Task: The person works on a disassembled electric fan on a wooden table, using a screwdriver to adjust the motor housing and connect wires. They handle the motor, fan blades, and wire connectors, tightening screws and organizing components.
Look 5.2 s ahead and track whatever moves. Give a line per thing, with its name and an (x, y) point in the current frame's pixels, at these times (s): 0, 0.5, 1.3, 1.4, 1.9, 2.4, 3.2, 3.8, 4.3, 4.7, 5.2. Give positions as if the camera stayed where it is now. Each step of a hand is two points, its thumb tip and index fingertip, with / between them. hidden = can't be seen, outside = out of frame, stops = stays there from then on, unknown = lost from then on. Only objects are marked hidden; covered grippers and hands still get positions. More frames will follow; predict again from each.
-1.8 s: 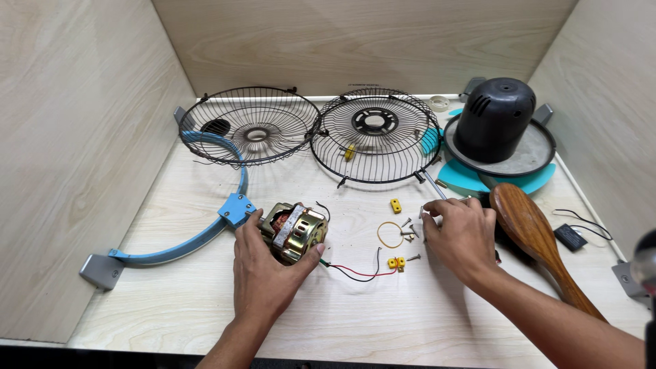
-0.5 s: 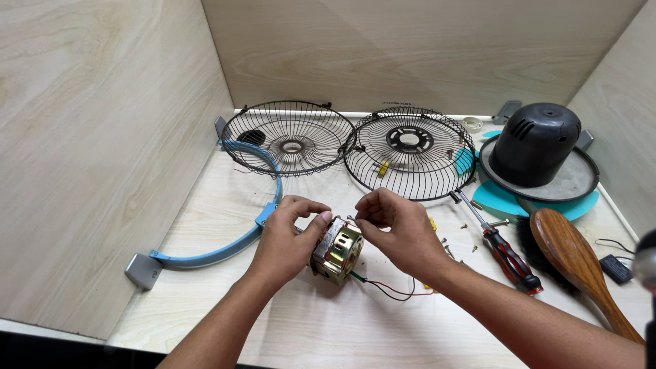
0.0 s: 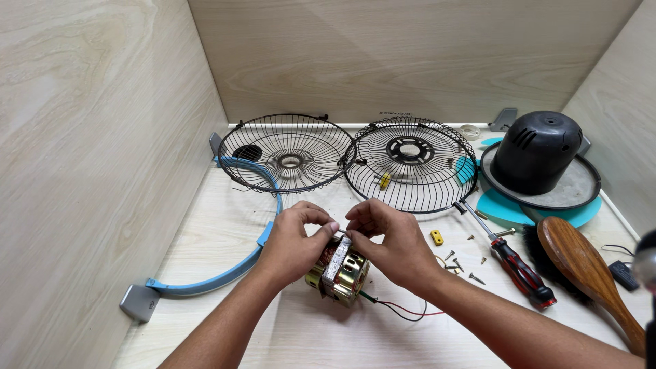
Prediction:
wooden brush: (581, 269) (581, 269) (581, 269) (581, 269) (581, 269) (581, 269) (581, 269) (603, 249) outside outside outside
left hand: (336, 227)/(332, 228) (326, 229)/(324, 229) (332, 229)/(331, 230) (338, 231)/(337, 234) (347, 240)/(332, 238) (343, 239)/(339, 237) (420, 219)/(418, 210) (467, 250)/(460, 242) (432, 229)/(418, 220) (408, 222)/(414, 221) (377, 215)/(379, 215)
right hand: (350, 236)/(350, 220) (375, 239)/(373, 223) (362, 251)/(362, 236) (361, 254)/(362, 236) (361, 253)/(364, 237) (363, 254)/(365, 241) (475, 240)/(470, 229) (553, 249)/(579, 227) (567, 246)/(594, 234) (516, 230)/(514, 213) (538, 211)/(544, 207)

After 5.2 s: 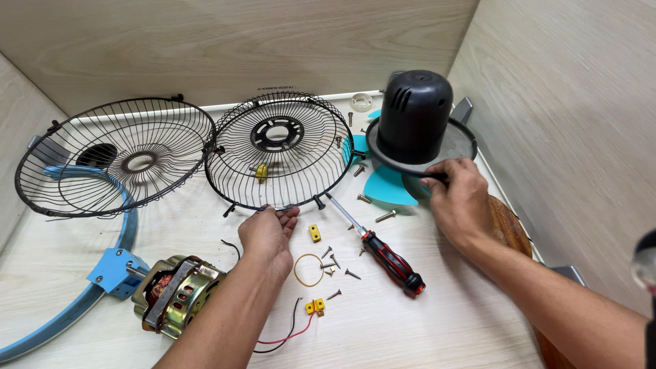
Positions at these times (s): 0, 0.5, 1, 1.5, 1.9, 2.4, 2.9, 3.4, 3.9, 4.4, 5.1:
black motor cover on round grey base: (416, 125) (418, 96) (295, 104) (278, 126) stops
turquoise fan blade: (390, 184) (390, 184) (390, 184) (390, 184) (413, 152) (409, 138) (412, 129) (421, 81) (371, 113) (371, 125) (371, 125)
left hand: (270, 208)/(274, 207) (290, 208)/(296, 212) (294, 212)/(306, 217) (310, 211)/(321, 218) (338, 206)/(344, 211) (339, 208)/(344, 211) (308, 181)/(325, 197) (292, 175)/(294, 203) (316, 199)/(322, 204) (333, 204)/(336, 208) (340, 221)/(343, 221)
right hand: (424, 182)/(430, 177) (423, 160)/(423, 157) (326, 161)/(322, 157) (342, 164)/(342, 153) (431, 179)/(443, 160) (435, 161)/(440, 152) (439, 147)/(440, 139) (448, 106)/(451, 99) (395, 126)/(387, 125) (441, 164)/(444, 157) (403, 182)/(398, 176)

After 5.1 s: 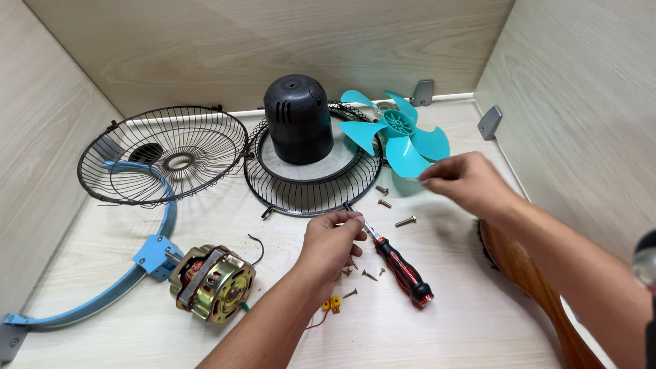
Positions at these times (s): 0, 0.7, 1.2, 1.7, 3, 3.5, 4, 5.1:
brass-coloured fan motor with wires: (212, 282) (212, 282) (212, 282) (212, 282) (212, 282) (212, 282) (212, 282) (236, 274)
small metal bolt: (422, 181) (331, 267) (320, 279) (322, 274) (325, 274) (315, 259) (324, 271) hidden
left hand: (361, 221)/(364, 221) (322, 258)/(330, 280) (306, 262)/(318, 293) (308, 268)/(316, 280) (312, 262)/(323, 290) (308, 252)/(319, 271) (317, 276)/(319, 270) (251, 295)/(226, 250)
right hand: (427, 186)/(422, 180) (341, 272)/(335, 261) (329, 285)/(326, 261) (331, 281)/(328, 248) (332, 278)/(330, 240) (342, 270)/(345, 253) (339, 262)/(340, 259) (246, 255)/(254, 252)

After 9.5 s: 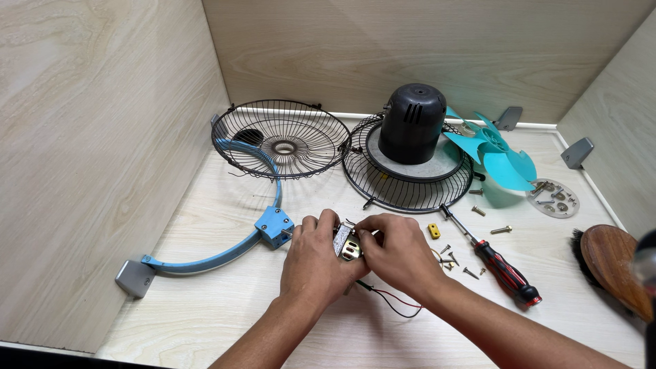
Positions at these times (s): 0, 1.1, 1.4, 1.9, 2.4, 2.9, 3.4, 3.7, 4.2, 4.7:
brass-coloured fan motor with wires: (346, 244) (348, 245) (346, 245) (347, 244) (346, 244) (347, 245) (348, 244) (347, 250) (334, 249) (332, 251)
red and black screwdriver: (494, 260) (494, 260) (494, 260) (494, 260) (494, 260) (494, 260) (494, 260) (500, 254) (526, 261) (509, 276)
yellow wire connector: (436, 299) (436, 299) (436, 299) (436, 299) (436, 299) (436, 299) (436, 299) (439, 310) outside outside
left hand: (365, 268)/(335, 232) (362, 268)/(337, 233) (364, 268)/(337, 232) (363, 268)/(334, 229) (362, 269)/(337, 230) (360, 271)/(337, 228) (363, 266)/(337, 228) (356, 274)/(337, 230) (336, 276)/(352, 236) (339, 273)/(342, 237)
right hand: (362, 235)/(359, 230) (370, 243)/(358, 232) (369, 240)/(362, 242) (372, 240)/(358, 229) (371, 243)/(358, 232) (369, 243)/(360, 238) (430, 236)/(431, 216) (472, 263)/(488, 244) (499, 265)/(507, 260) (464, 266)/(456, 243)

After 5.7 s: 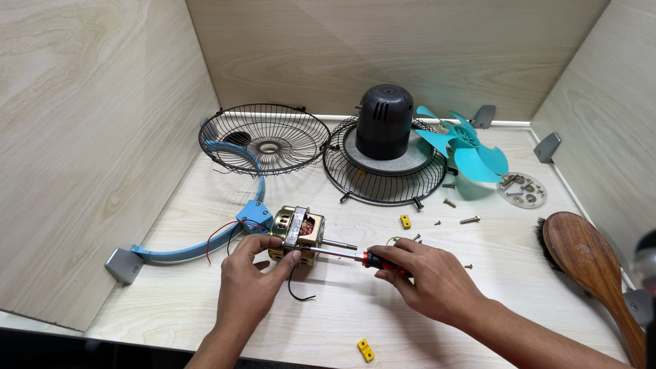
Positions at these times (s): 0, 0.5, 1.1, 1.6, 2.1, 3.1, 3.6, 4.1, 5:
right hand: (379, 275)/(373, 251) (384, 286)/(378, 264) (379, 286)/(378, 262) (378, 274)/(381, 261) (380, 267)/(382, 273) (384, 268)/(386, 266) (389, 275)/(388, 258) (389, 270)/(387, 256) (388, 269)/(389, 264)

